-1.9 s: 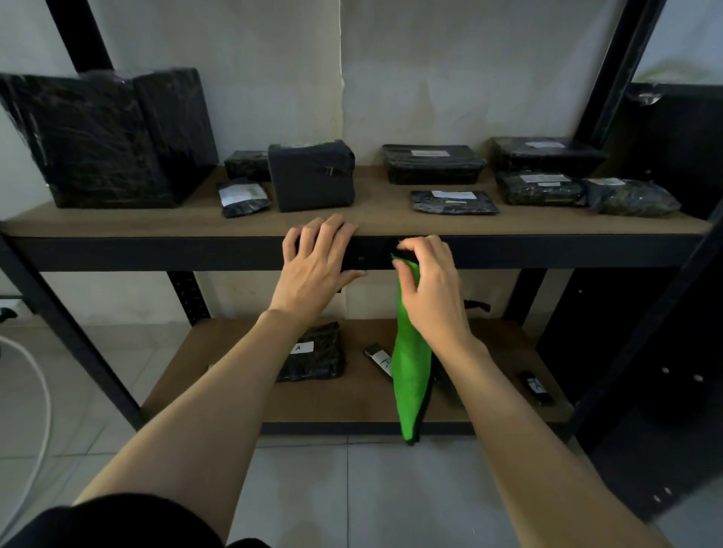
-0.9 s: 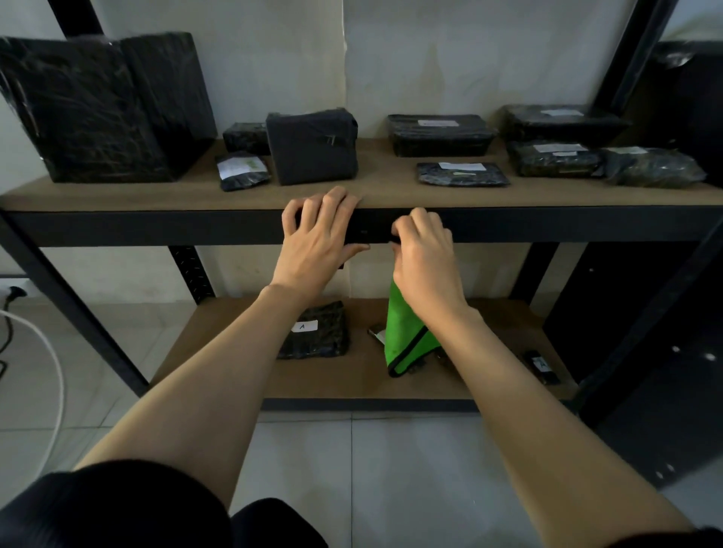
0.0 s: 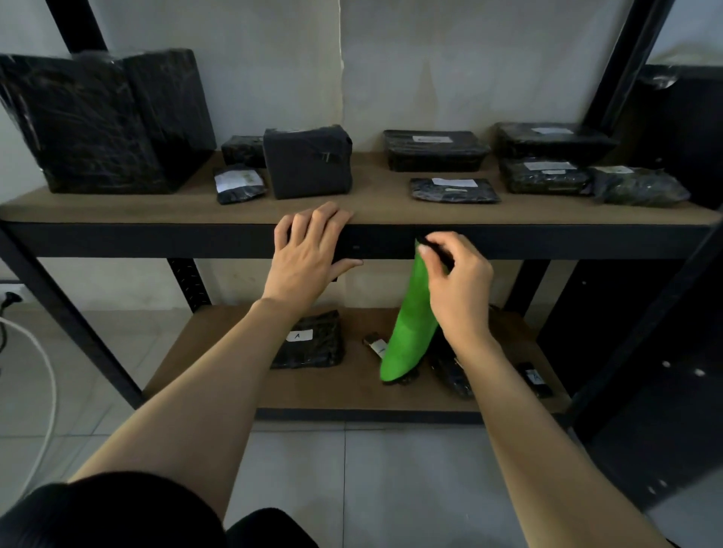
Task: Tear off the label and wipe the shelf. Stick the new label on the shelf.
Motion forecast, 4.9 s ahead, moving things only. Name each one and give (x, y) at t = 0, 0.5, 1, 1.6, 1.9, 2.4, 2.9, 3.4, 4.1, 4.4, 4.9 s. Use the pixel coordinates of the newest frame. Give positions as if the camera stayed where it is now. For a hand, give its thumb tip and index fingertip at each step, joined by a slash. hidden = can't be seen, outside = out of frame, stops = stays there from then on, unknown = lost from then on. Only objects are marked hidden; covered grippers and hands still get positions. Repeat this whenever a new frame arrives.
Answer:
green cloth with black trim: (411, 323) (437, 137) hidden hidden outside outside outside stops
left hand: (360, 255)/(339, 212) (418, 39)/(451, 59) unknown
right hand: (425, 245)/(426, 236) (473, 18)/outside unknown

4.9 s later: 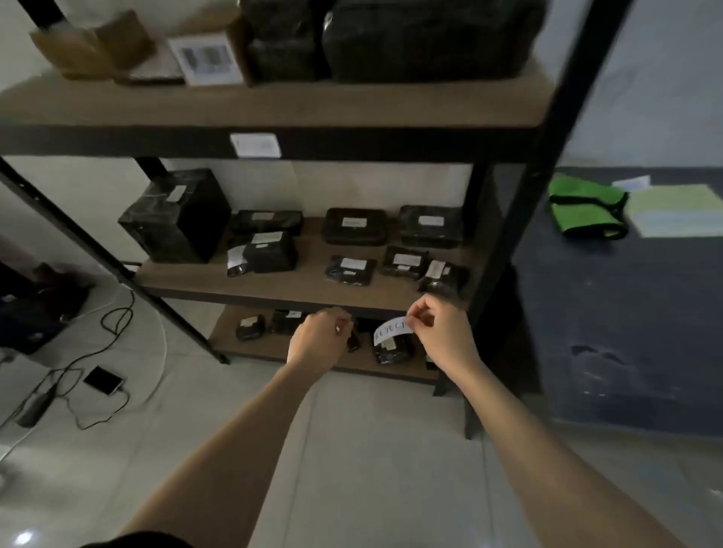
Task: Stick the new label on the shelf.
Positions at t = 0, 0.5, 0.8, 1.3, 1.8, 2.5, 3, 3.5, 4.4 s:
white REJECT sticker label: (393, 330) (326, 327) (314, 319) (304, 311) stops
left hand: (345, 320)/(351, 316) (287, 306)/(281, 286) (280, 302)/(284, 287) (281, 305)/(284, 289) (294, 308)/(285, 289) stops
right hand: (405, 316)/(407, 316) (331, 326)/(333, 326) (319, 317)/(321, 318) (311, 309)/(313, 310) (312, 309)/(315, 309) (312, 308)/(316, 308) (312, 307)/(316, 307) (312, 306)/(316, 307) (308, 306)/(325, 298)

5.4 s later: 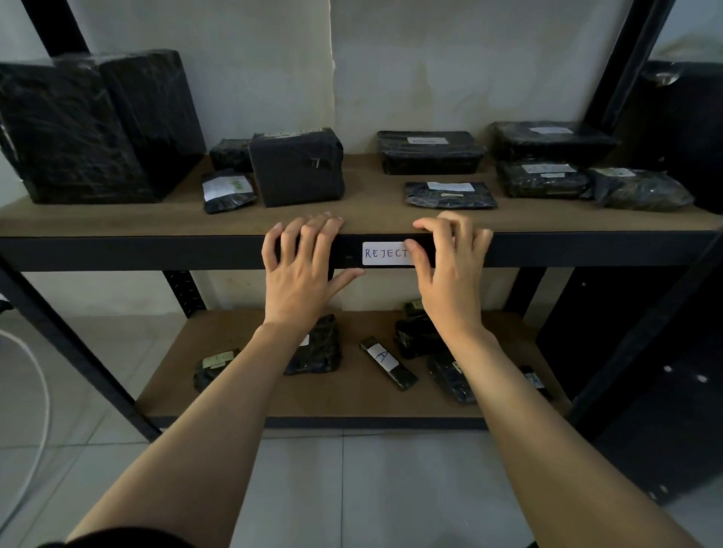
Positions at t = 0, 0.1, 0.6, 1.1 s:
right hand: (410, 237)/(424, 226) (418, 242)/(424, 226) (368, 253)/(424, 226) (408, 245)/(419, 226)

